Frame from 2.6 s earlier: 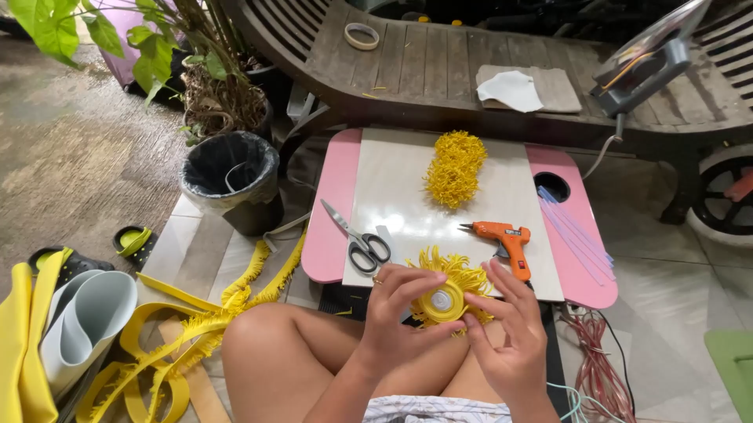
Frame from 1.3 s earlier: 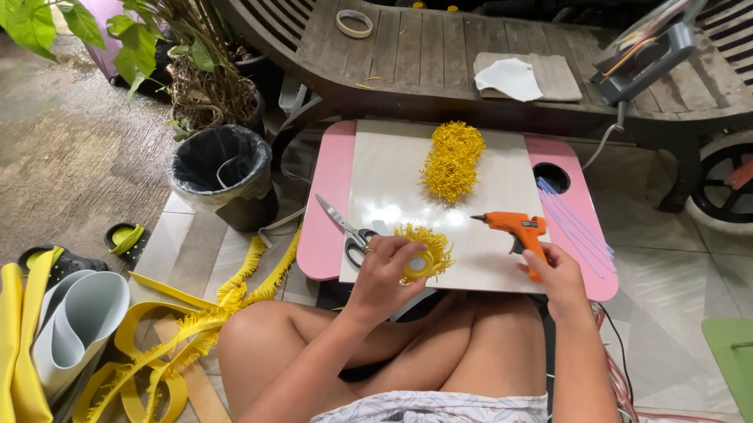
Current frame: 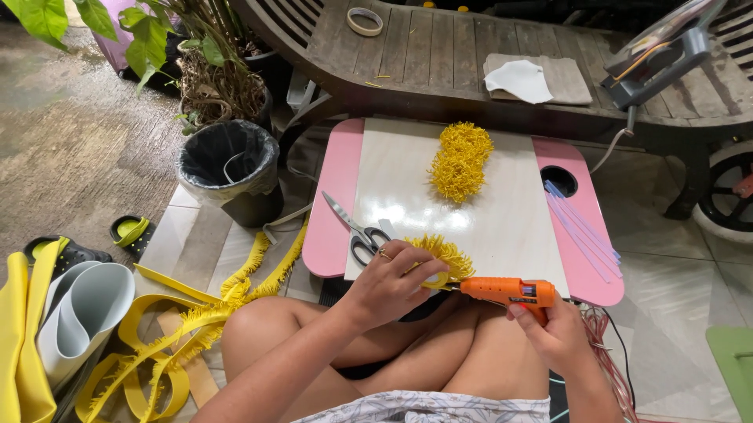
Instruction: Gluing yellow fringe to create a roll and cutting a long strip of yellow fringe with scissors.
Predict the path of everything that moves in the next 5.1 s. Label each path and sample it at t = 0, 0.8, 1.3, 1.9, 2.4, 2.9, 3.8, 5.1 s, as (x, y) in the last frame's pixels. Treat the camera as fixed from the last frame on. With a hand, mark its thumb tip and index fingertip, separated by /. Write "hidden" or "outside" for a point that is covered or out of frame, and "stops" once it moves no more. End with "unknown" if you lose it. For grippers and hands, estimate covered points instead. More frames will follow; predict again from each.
yellow fringe pompom roll: (437, 263) (434, 263) (431, 264) (396, 233) (400, 239) (407, 247) (422, 262) (462, 256)
orange hot glue gun: (515, 294) (513, 292) (513, 293) (525, 247) (511, 223) (505, 223) stops
left hand: (424, 281)/(445, 266) (421, 280)/(439, 267) (420, 280)/(437, 266) (408, 254)/(394, 223) (413, 257)/(391, 224) (421, 267)/(401, 236) (432, 284)/(419, 249) (458, 285)/(472, 249)
right hand: (516, 312)/(517, 301) (515, 311)/(518, 301) (515, 311)/(516, 302) (521, 263)/(558, 259) (509, 231)/(528, 240) (504, 231)/(522, 241) (441, 277)/(450, 270) (480, 278)/(493, 273)

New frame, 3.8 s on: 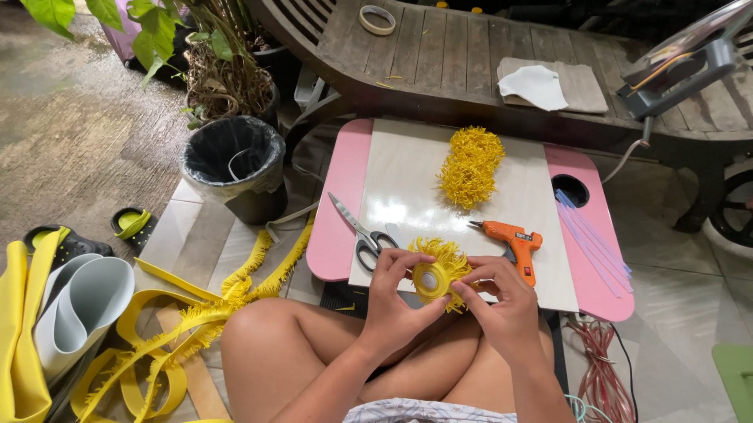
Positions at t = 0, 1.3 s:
yellow fringe pompom roll: (437, 275) (478, 271)
left hand: (446, 298)/(435, 261) (475, 302)/(492, 267)
right hand: (455, 290)/(464, 284) (494, 293)/(507, 289)

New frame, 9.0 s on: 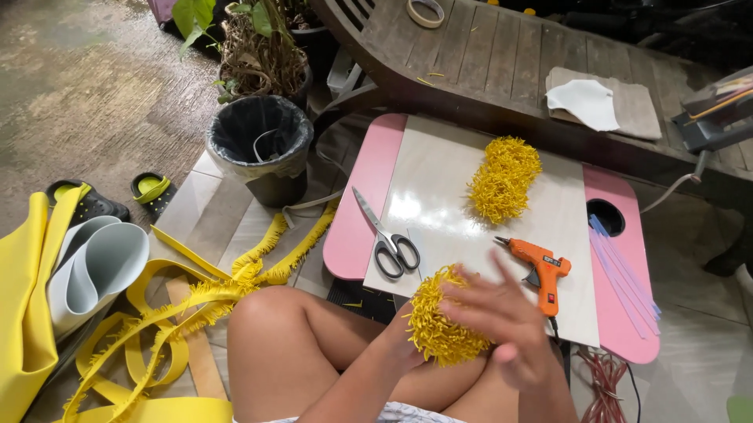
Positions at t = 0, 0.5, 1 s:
yellow fringe pompom roll: (448, 317) (454, 321) (452, 302)
right hand: (507, 338)/(440, 303) (504, 329)/(451, 287) (407, 410)/(385, 368)

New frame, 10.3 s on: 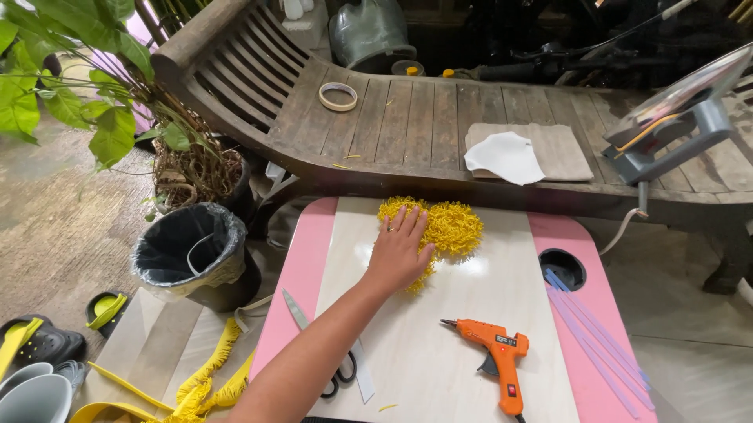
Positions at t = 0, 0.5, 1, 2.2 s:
yellow fringe pompom roll: (402, 216) (400, 220) (390, 237) (390, 237)
long yellow fringe strip: (194, 394) (194, 394) (194, 394) outside
yellow fringe pompom: (408, 266) (406, 268) (393, 281) (393, 281)
left hand: (433, 245)/(425, 217) (437, 245)/(427, 217) (223, 403)/(231, 372) outside

